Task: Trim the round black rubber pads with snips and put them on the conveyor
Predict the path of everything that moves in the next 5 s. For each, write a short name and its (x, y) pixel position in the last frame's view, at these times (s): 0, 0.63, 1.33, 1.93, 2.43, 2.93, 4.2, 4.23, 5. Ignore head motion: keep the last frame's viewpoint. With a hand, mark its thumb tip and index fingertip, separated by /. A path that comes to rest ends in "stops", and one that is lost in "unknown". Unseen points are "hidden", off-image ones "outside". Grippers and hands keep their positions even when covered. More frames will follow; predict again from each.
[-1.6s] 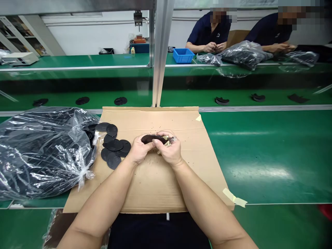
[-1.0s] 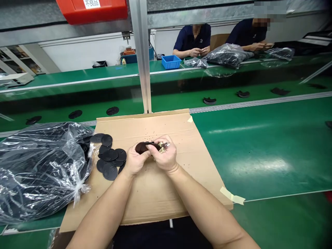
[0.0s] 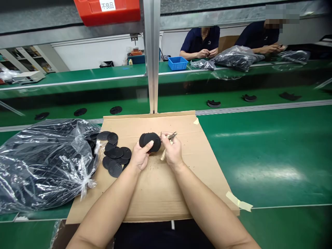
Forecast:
snips with taped handles: (168, 142) (162, 145) (161, 147) (172, 138) (172, 138) (166, 137) (164, 152) (164, 153) (169, 157)
black rubber pad assembly: (150, 142) (149, 142) (149, 142) (136, 105) (135, 112) stops
left hand: (153, 142)/(150, 136) (148, 142)/(151, 142) (150, 140)/(152, 142) (137, 110)/(139, 103) (141, 152)/(142, 144) (137, 170)/(137, 160) unknown
right hand: (161, 136)/(161, 134) (154, 145)/(153, 142) (154, 145)/(152, 143) (167, 133)/(165, 134) (167, 132)/(166, 134) (159, 134)/(160, 137) (159, 157)/(163, 157) (159, 158)/(163, 157) (163, 158)/(167, 157)

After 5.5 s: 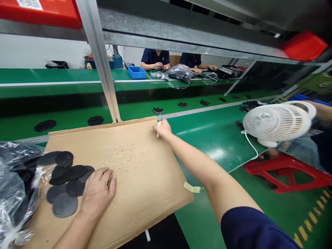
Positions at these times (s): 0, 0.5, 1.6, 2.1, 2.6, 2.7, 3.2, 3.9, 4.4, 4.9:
snips with taped handles: (159, 123) (158, 108) (133, 150) (129, 148) (120, 153) (120, 153) (121, 153) (124, 152) (120, 158) (117, 162)
curved black rubber piece: (158, 111) (155, 111) (107, 153) (99, 153) (101, 154) (101, 154) (99, 154) (98, 153) (102, 155) (102, 160)
left hand: (114, 177)/(112, 171) (115, 173)/(117, 168) (112, 152)/(106, 149) (100, 151)/(99, 147) (101, 151)/(100, 148) (101, 151)/(99, 148) (99, 151)/(98, 148) (99, 148)/(96, 150) (98, 147)/(99, 149) (104, 149)/(107, 149)
right hand: (153, 127)/(158, 123) (156, 112)/(158, 110) (120, 153)/(131, 139) (123, 151)/(124, 142) (118, 157)/(118, 148) (118, 157)/(117, 149) (119, 156)/(118, 149) (123, 155)/(119, 149) (118, 161)/(114, 154) (117, 165)/(112, 157)

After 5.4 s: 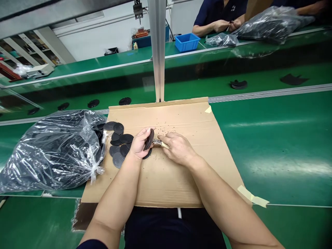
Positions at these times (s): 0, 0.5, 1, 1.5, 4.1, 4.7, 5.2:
snips with taped handles: (161, 143) (165, 137) (151, 152) (174, 135) (162, 138) (170, 139) (170, 136)
curved black rubber piece: (149, 139) (142, 132) (138, 128) (153, 130) (154, 138) (159, 134) (154, 132)
round black rubber pad: (147, 152) (147, 152) (149, 153) (163, 136) (156, 140) (160, 133) (158, 134)
left hand: (152, 128)/(154, 128) (139, 122)/(139, 125) (131, 122)/(130, 123) (153, 128)/(150, 128) unknown
right hand: (165, 145)/(158, 139) (162, 141)/(158, 137) (154, 151)/(149, 151) (165, 138)/(166, 133) (157, 139)/(159, 139) (163, 138)/(160, 136) (163, 137)/(163, 135)

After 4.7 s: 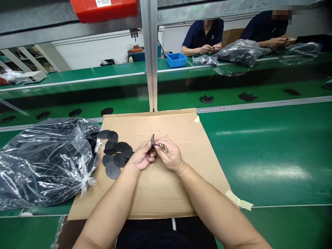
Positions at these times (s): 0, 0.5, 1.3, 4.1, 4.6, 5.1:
snips with taped handles: (163, 147) (163, 144) (177, 135) hidden (157, 142) (164, 143)
curved black rubber piece: (152, 142) (148, 140) (138, 98) (128, 107) stops
curved black rubber piece: (207, 99) (207, 99) (207, 99) hidden (147, 139) (142, 139)
round black rubber pad: (153, 142) (152, 143) (138, 99) (130, 107) stops
left hand: (151, 142)/(155, 142) (152, 141)/(148, 136) (139, 103)/(136, 95) (152, 150)/(149, 149) (159, 145)/(154, 132) unknown
right hand: (156, 146)/(154, 145) (156, 145)/(156, 144) (174, 131)/(171, 132) unknown

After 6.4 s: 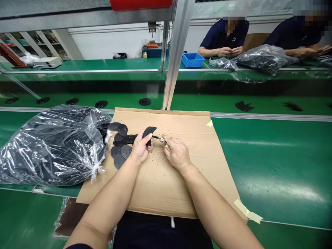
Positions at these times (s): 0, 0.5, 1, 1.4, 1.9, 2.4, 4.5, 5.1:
snips with taped handles: (164, 142) (164, 143) (166, 142) (167, 141) (158, 148) (158, 149) (159, 124) (179, 138)
curved black rubber piece: (148, 134) (149, 134) (148, 133) (152, 135) (149, 141) (150, 143) (157, 135) (153, 133)
round black rubber pad: (137, 143) (137, 143) (137, 143) (137, 143) (137, 143) (137, 143) (154, 121) (162, 137)
left hand: (153, 134)/(149, 132) (154, 133)/(149, 131) (153, 133)/(147, 131) (149, 131)/(145, 129) (153, 136)/(154, 133) (154, 137)/(155, 134) (159, 132)/(162, 134) (160, 135)/(159, 132)
right hand: (165, 145)/(162, 136) (165, 146)/(162, 137) (165, 146)/(162, 136) (164, 144)/(164, 134) (157, 151)/(155, 143) (160, 152)/(155, 144) (155, 127)/(153, 123) (172, 138)/(173, 134)

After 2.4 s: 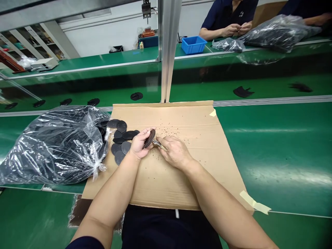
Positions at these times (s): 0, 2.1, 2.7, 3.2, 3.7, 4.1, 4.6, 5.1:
snips with taped handles: (158, 144) (157, 118) (178, 131) (176, 133) (174, 133) (176, 134) (171, 137) (170, 138)
curved black rubber piece: (149, 138) (156, 129) (152, 128) (154, 130) (155, 133) (155, 134) (158, 135) (158, 137)
round black rubber pad: (135, 135) (152, 115) (162, 131) (163, 132) (163, 134) (164, 135) (161, 133) (160, 135)
left hand: (152, 132)/(154, 128) (158, 126)/(162, 128) (159, 130)/(158, 126) (160, 132)/(159, 125) (162, 134)/(162, 128) (163, 136)/(163, 130) (159, 131)/(162, 133) (158, 131)/(162, 135)
right hand: (160, 147)/(155, 139) (153, 122)/(151, 118) (171, 132)/(172, 127) (166, 132)/(168, 131) (165, 133)/(168, 130) (164, 134)/(171, 130) (163, 137)/(163, 133) (164, 137)/(161, 136)

